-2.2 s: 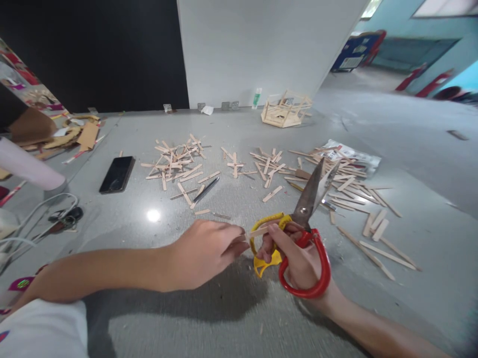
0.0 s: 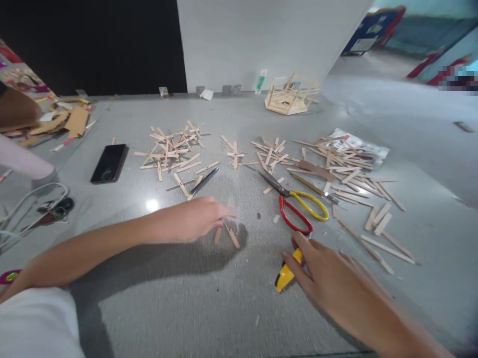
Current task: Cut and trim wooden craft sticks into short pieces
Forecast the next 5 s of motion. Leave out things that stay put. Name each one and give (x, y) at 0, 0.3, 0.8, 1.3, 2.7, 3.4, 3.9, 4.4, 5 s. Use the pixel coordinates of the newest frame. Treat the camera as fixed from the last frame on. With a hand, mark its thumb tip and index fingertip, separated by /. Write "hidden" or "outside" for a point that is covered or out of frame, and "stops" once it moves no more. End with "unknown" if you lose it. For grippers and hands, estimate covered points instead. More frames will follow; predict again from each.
yellow utility knife: (290, 268) (304, 286) (296, 213) (293, 214) (275, 234) (283, 248) (262, 224) (271, 223) (271, 223)
short wooden craft stick piece: (230, 214) (239, 213) (258, 211) (255, 220) (240, 225) hidden hidden (206, 221) (206, 221)
left hand: (223, 223)/(237, 224) (224, 214)/(220, 218) (240, 222)/(240, 232) (240, 232)/(246, 240) (241, 231)/(233, 243) (236, 258)/(221, 258) (217, 211)/(217, 216) (198, 185)/(201, 193) (236, 274)/(242, 258)
right hand: (284, 254)/(291, 260) (294, 268)/(297, 275) (272, 202)/(274, 202) (266, 202)/(273, 212) (242, 217)/(255, 216) (254, 236)/(257, 223) (261, 217)/(263, 209) (322, 163)/(332, 174) (243, 245)/(237, 252)

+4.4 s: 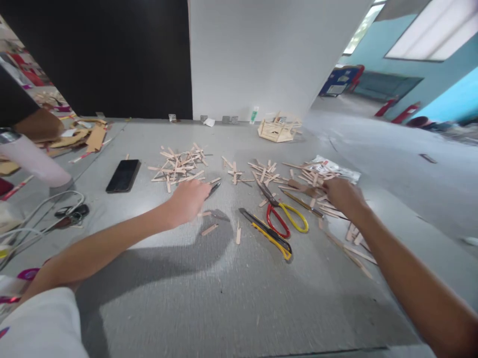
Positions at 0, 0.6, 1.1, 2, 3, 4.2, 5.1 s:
yellow utility knife: (269, 235) (269, 235) (271, 229) (295, 202) stops
black pencil: (213, 189) (213, 189) (213, 189) (213, 189) (258, 203) (263, 223) (263, 223)
flat wooden craft stick: hidden (243, 250) (252, 261) (243, 247) (242, 231) (232, 233) (233, 233)
left hand: (205, 196)/(207, 204) (239, 276)/(244, 262) (234, 275)/(240, 260) (230, 273)/(237, 255) (228, 252)/(234, 239) (238, 265)/(235, 244) (233, 258)/(236, 243)
right hand: (308, 182)/(317, 191) (244, 251)/(239, 257) (266, 224)/(264, 222) (226, 188)/(216, 188) (235, 198)/(237, 204) (230, 225)/(245, 238) (230, 225)/(246, 238)

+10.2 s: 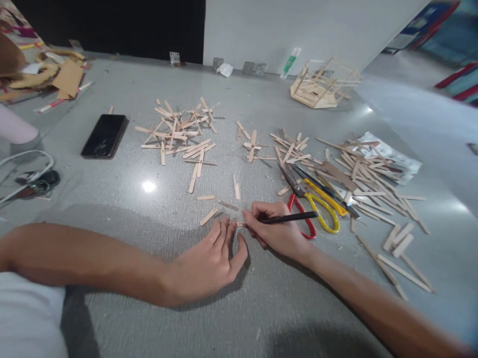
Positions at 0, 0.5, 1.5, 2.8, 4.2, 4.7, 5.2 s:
black pencil: (283, 218) (281, 218) (285, 219) (289, 217) (303, 211) (297, 217) (277, 189)
flat wooden craft stick: (240, 225) (241, 225) (241, 224) (243, 224) (242, 227) (246, 232) (238, 235)
left hand: (232, 253)/(240, 236) (233, 255)/(241, 237) (231, 254)/(241, 236) (233, 257)/(240, 237) (208, 230)/(215, 232) (231, 246)/(236, 250) (228, 238)/(234, 211)
right hand: (238, 213)/(256, 231) (236, 213)/(255, 231) (241, 214)/(259, 233) (238, 210)/(260, 228) (249, 201)/(264, 217) (257, 198)/(257, 198) (313, 184)/(315, 175)

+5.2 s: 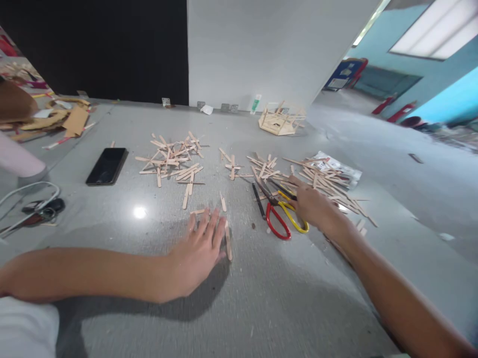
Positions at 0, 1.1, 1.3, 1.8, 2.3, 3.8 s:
yellow utility knife: (290, 196) (290, 218) (289, 225) (282, 227) (280, 232) (282, 234)
flat wooden craft stick: (229, 244) (231, 231) (232, 232) (235, 232) (238, 235) (238, 237)
left hand: (220, 248)/(224, 222) (229, 264)/(239, 242) (227, 263)/(239, 241) (225, 265)/(241, 238) (227, 265)/(242, 238) (225, 268)/(237, 242)

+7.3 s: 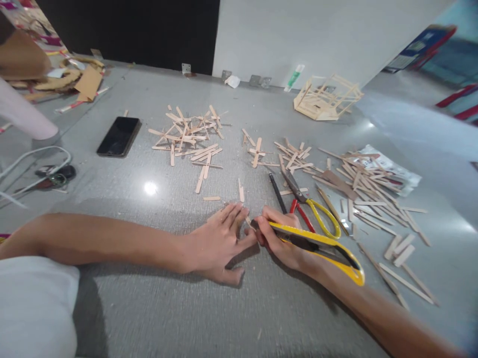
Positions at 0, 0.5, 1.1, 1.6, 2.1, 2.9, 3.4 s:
yellow utility knife: (314, 245) (309, 241) (304, 237) (299, 233) (296, 232) (305, 228) (306, 227)

